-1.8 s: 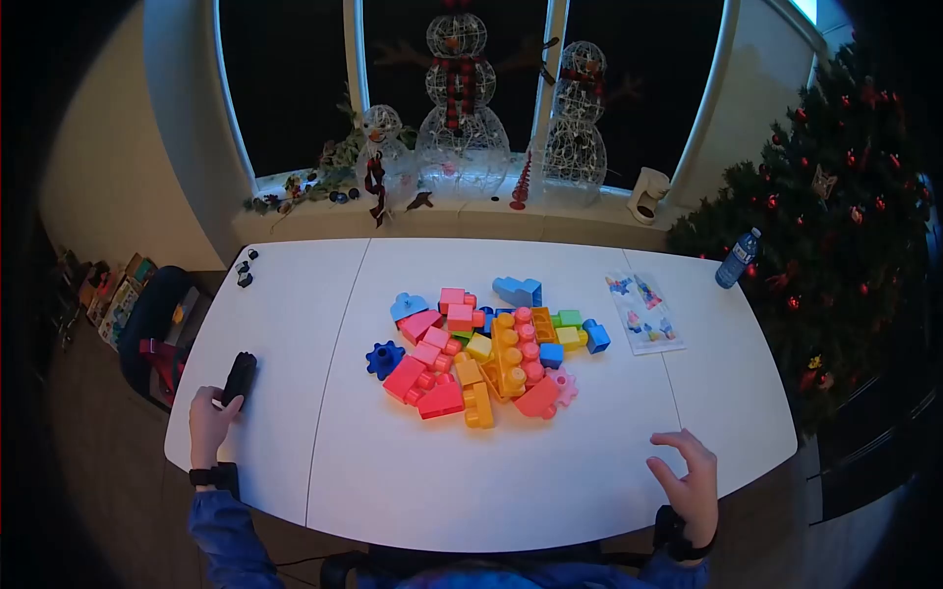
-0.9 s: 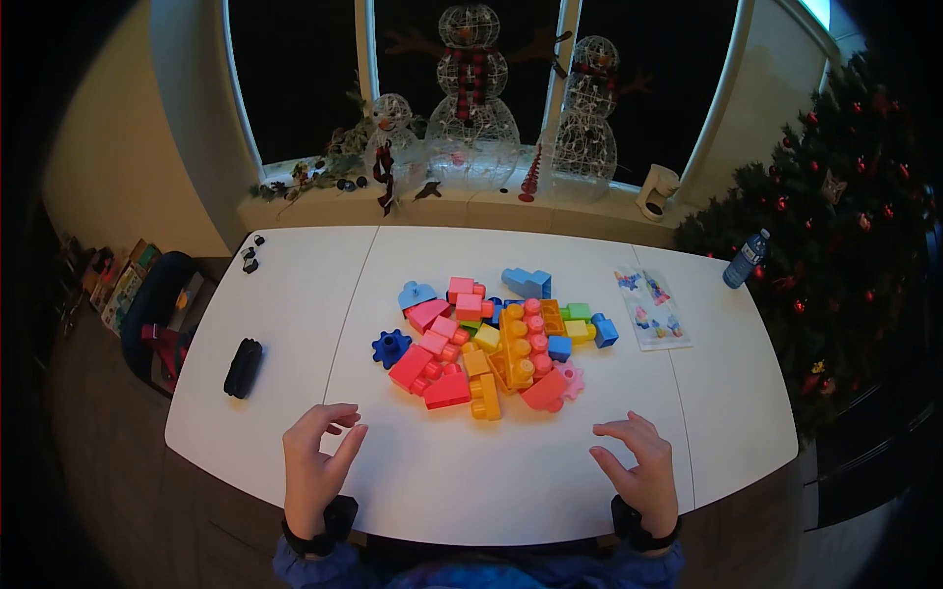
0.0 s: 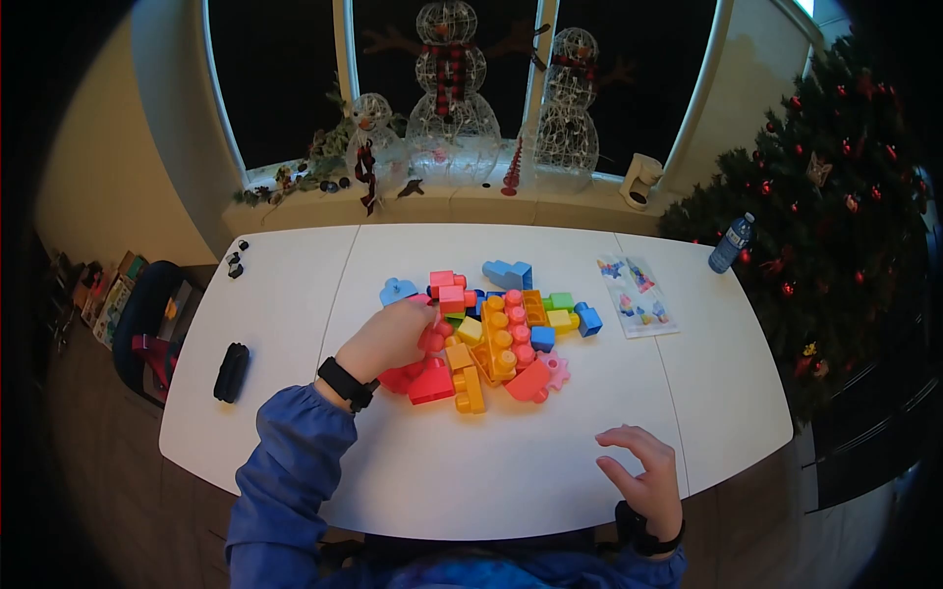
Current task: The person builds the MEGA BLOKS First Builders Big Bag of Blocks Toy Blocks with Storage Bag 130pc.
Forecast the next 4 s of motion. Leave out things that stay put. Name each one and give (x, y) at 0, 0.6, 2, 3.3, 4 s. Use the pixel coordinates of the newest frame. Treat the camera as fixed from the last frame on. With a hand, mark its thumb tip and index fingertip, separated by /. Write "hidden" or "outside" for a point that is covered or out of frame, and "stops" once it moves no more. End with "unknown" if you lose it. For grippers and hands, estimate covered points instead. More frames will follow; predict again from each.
pink single-stud block: (430, 340) (461, 441) stops
pink single-stud block: (441, 327) (441, 327) (436, 338) (486, 441) (485, 439)
left hand: (426, 346)/(431, 329) (454, 456)/(449, 432) (431, 354)/(427, 323) (458, 452)/(456, 429) (444, 318)/(441, 291)
right hand: (597, 461)/(603, 440) (570, 468)/(575, 446) (579, 465)/(584, 445) (487, 457)/(483, 428) (511, 450)/(514, 420)

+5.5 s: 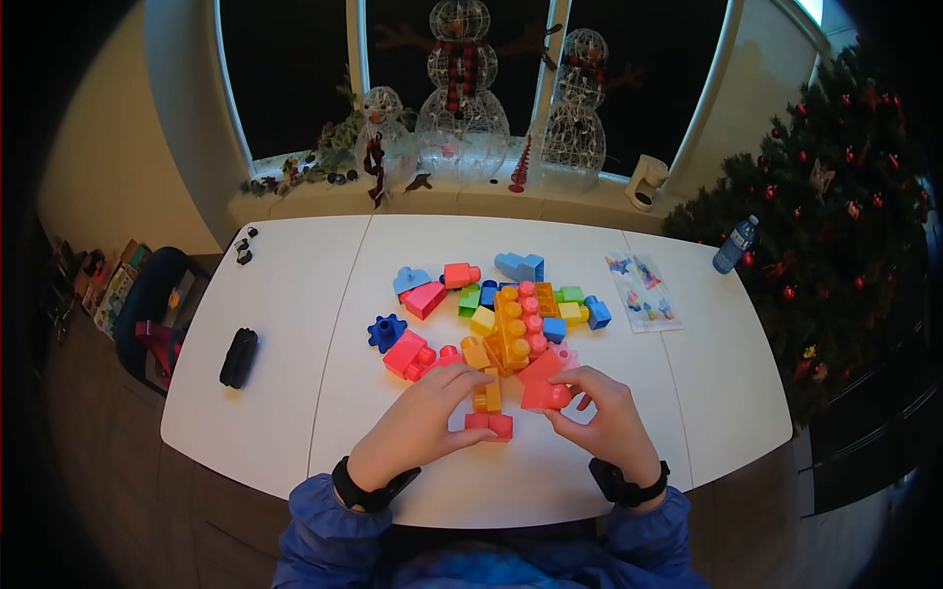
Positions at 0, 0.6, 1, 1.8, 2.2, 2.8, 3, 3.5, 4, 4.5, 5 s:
pink single-stud block: (547, 395) (522, 425) stops
pink single-stud block: (460, 274) (460, 274) (460, 274) (461, 273) (484, 284) (529, 405) (563, 402) (548, 423) stops
left hand: (488, 433)/(491, 384) (486, 440)/(489, 413) (489, 439)/(489, 413) (452, 287)/(452, 262) (466, 302)/(472, 278) (508, 427)/(515, 383) (484, 435)/(485, 393) (479, 437)/(484, 411) (461, 430)/(459, 393) (449, 386)/(447, 343) (454, 380)/(446, 341)
right hand: (546, 414)/(554, 381) (519, 442)/(518, 413) (513, 441)/(511, 412) (545, 449)/(545, 425) (554, 434)/(557, 399) (545, 420)/(551, 386) (572, 418)/(578, 394) (552, 434)/(551, 415) (558, 435)/(558, 404) (559, 434)/(562, 412) (558, 434)/(563, 414)

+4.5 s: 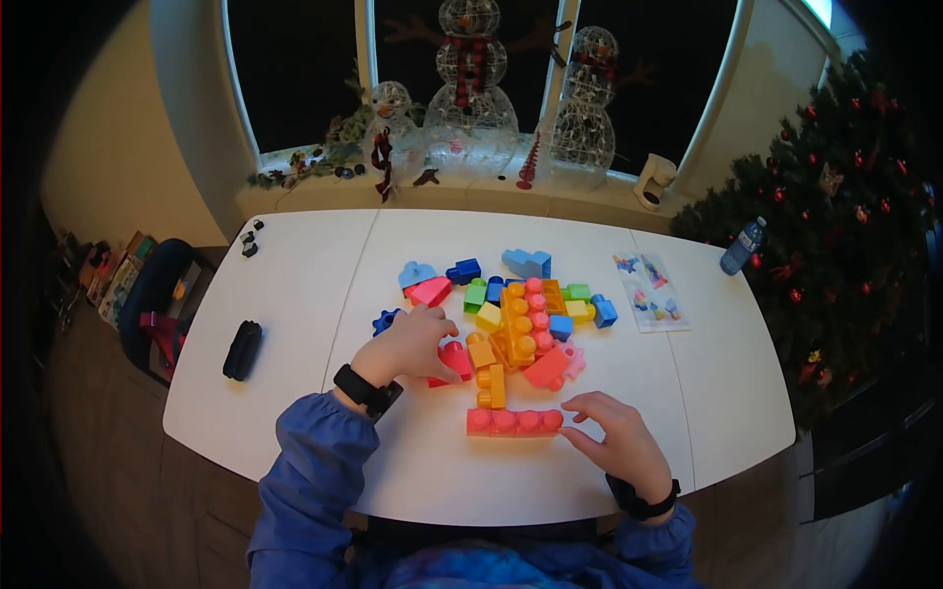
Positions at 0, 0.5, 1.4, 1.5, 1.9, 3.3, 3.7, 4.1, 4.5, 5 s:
red sloped block: (452, 362) (454, 361) (448, 434) (459, 447) (464, 449) stops
red two-stud block: (415, 351) (415, 351) (415, 351) (415, 351) (415, 351) (499, 407) (521, 450) (515, 446) stops
left hand: (453, 382)/(452, 339) (458, 376)/(452, 337) (448, 459)/(448, 419) (451, 467)/(454, 438) (457, 469)/(457, 438) (493, 437)/(501, 375) (477, 474)/(500, 405) (474, 466)/(501, 411) (462, 383)/(459, 331) (434, 305)/(415, 281)
right hand: (563, 433)/(567, 411) (563, 433)/(568, 413) (562, 434)/(567, 419) (562, 434)/(568, 419) (562, 436)/(568, 418) (528, 431)/(522, 403) (540, 464)/(538, 443) (531, 459)/(532, 440) (535, 453)/(538, 431) (546, 446)/(548, 431)

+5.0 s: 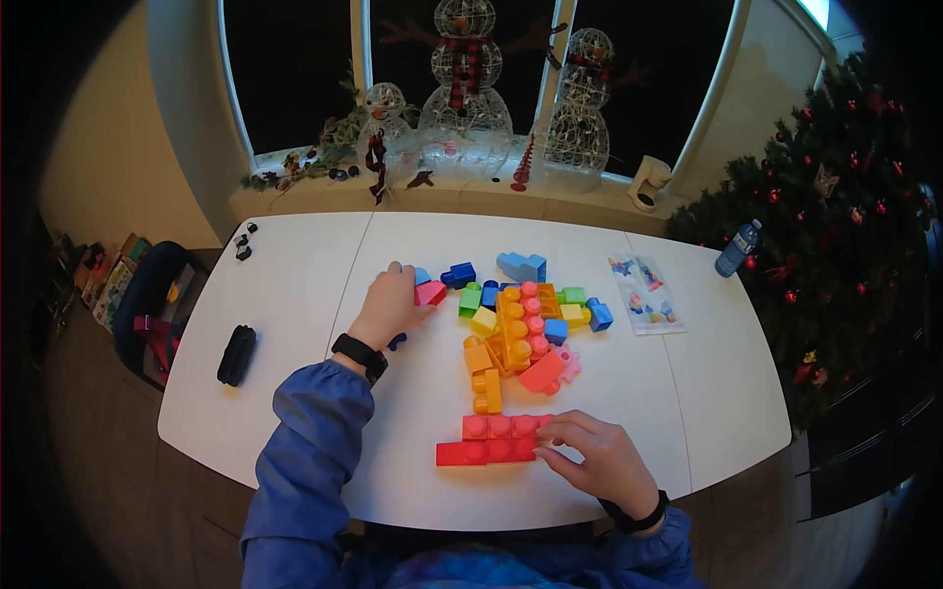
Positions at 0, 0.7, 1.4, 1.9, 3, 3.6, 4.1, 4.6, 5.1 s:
red sloped block: (429, 294) (430, 301) (488, 362) (553, 420) (555, 447) stops
left hand: (428, 310)/(409, 285) (432, 310)/(411, 284) (490, 387)/(490, 330) (498, 464)/(504, 385) (482, 463)/(485, 412) (481, 463)/(485, 410) (483, 465)/(484, 409) (537, 347)/(507, 328) (484, 356)/(480, 337)
right hand: (543, 452)/(544, 437) (541, 450)/(543, 436) (541, 427)/(549, 391) (566, 439)/(572, 404) (550, 463)/(548, 416) (549, 462)/(549, 419) (548, 463)/(550, 418) (545, 460)/(557, 404) (562, 443)/(575, 390)

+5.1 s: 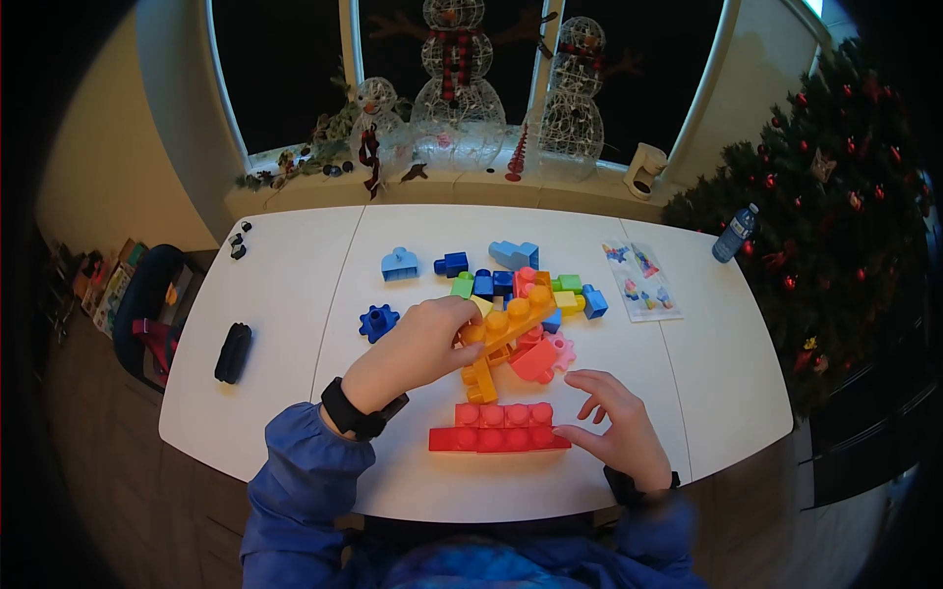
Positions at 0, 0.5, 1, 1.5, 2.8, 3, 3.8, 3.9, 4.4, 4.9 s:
long yellow four-stud block: (507, 321) (503, 401) (503, 409) stops
long pink four-stud block: (526, 284) (526, 284) (526, 284) (526, 284) (501, 430) stops
left hand: (475, 346)/(470, 326) (458, 420)/(466, 399) (458, 424)/(469, 406) (458, 423)/(469, 405) (455, 443)/(459, 409) (459, 449)/(460, 425) (459, 452)/(455, 424) (461, 450)/(452, 405) (465, 449)/(464, 401) (459, 369)/(448, 342)
right hand: (556, 433)/(568, 378) (556, 417)/(555, 388) (553, 417)/(552, 400) (551, 418)/(552, 400) (555, 443)/(553, 424) (551, 447)/(551, 427) (546, 450)/(549, 428) (548, 447)/(552, 414) (544, 448)/(544, 402) (545, 447)/(544, 402)

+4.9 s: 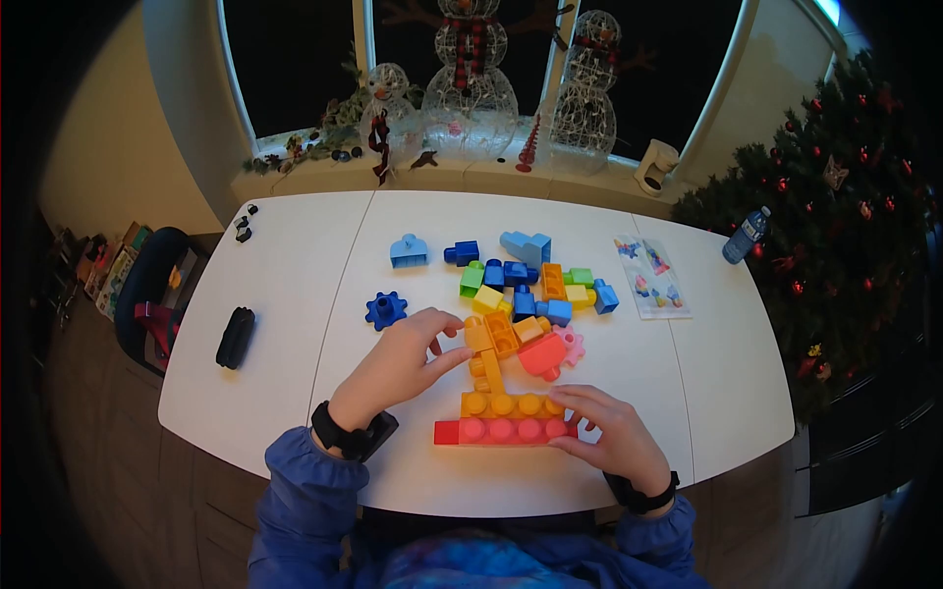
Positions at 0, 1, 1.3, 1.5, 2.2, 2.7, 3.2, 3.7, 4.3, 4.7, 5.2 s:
yellow-orange single-stud block: (477, 334) (458, 383) (473, 397) stops
yellow-orange two-stud block: (501, 334) (501, 334) (501, 334) (501, 334) (501, 334) (503, 336) (507, 324) (503, 414) stops
left hand: (469, 360)/(458, 333) (465, 405)/(460, 370) (473, 421)/(477, 388) (474, 423)/(477, 391) (479, 432)/(477, 386) (477, 454)/(477, 363) (474, 451)/(475, 368) (477, 449)/(476, 379) stops
right hand: (554, 444)/(554, 398) (552, 444)/(553, 398) (552, 444)/(553, 399) (552, 444)/(553, 399) (551, 445)/(552, 400) (520, 357)/(495, 326) (519, 356)/(497, 304) (515, 450)/(510, 377) (506, 449)/(485, 376) (510, 434)/(488, 368) (491, 386)/(474, 352)

